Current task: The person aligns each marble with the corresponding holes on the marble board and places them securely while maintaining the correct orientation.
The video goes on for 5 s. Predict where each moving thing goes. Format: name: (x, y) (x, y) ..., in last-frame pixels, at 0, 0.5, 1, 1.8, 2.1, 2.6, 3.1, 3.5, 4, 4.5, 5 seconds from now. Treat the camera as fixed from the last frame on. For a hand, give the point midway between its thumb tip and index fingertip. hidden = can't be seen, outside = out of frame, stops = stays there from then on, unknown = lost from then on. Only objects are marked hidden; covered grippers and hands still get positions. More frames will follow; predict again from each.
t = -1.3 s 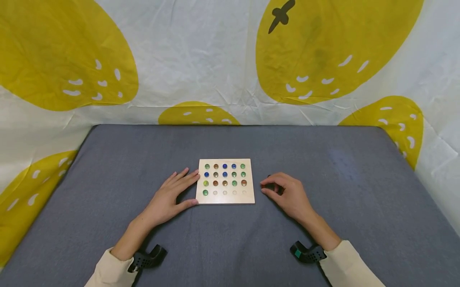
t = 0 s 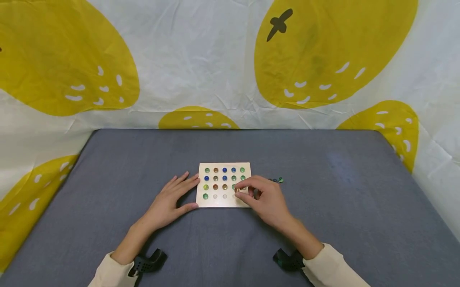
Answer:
reddish amber glass marble: (238, 190) (221, 192) (215, 195) stops
right hand: (240, 193) (222, 194) (215, 197) (218, 200) (218, 200) (218, 200) (218, 199) (219, 198) stops

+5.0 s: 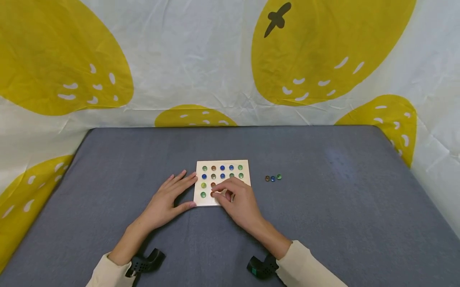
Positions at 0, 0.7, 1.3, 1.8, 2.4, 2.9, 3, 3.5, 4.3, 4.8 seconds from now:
brown glass marble: (267, 178) (267, 178) (267, 178) (267, 178) (267, 178) (267, 178) (267, 178) (268, 175) (263, 169) (254, 173)
right hand: (217, 193) (245, 177) (272, 168) (271, 175) (271, 180) (270, 180) (270, 179) (271, 177) (266, 171) (256, 174)

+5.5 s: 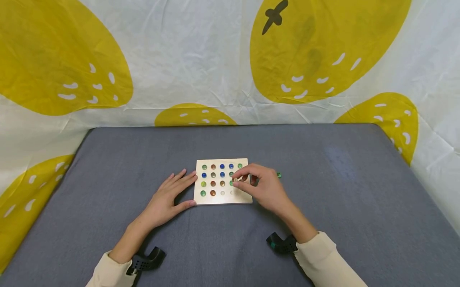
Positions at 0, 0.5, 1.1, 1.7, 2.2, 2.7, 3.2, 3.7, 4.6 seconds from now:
brown glass marble: (235, 179) (228, 185) (224, 193) stops
right hand: (237, 183) (229, 188) (226, 196) (225, 197) (225, 196) (225, 196) (227, 191) (236, 186) (265, 172)

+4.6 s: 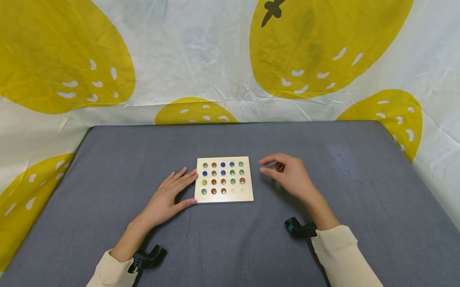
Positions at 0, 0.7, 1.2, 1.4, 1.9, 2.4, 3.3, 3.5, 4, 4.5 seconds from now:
right hand: (265, 168) (277, 169) (278, 174) stops

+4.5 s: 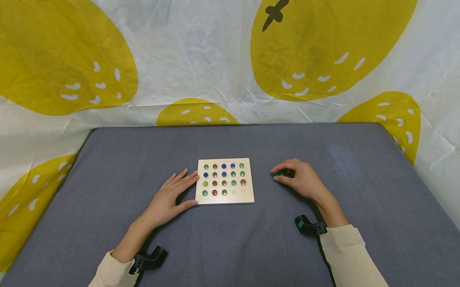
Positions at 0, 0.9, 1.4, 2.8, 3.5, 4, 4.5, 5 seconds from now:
blue glass marble: (274, 175) (273, 168) (269, 168) (241, 178) (238, 183) (235, 186) stops
right hand: (278, 176) (278, 171) (273, 171) (245, 181) (239, 185) (237, 188) (236, 191) (236, 191)

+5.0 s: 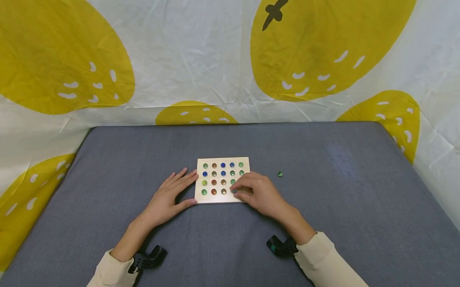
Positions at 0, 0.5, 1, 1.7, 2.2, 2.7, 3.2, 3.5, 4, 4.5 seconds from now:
right hand: (237, 193) (237, 194) (237, 193) (257, 177) (273, 174) (282, 173) stops

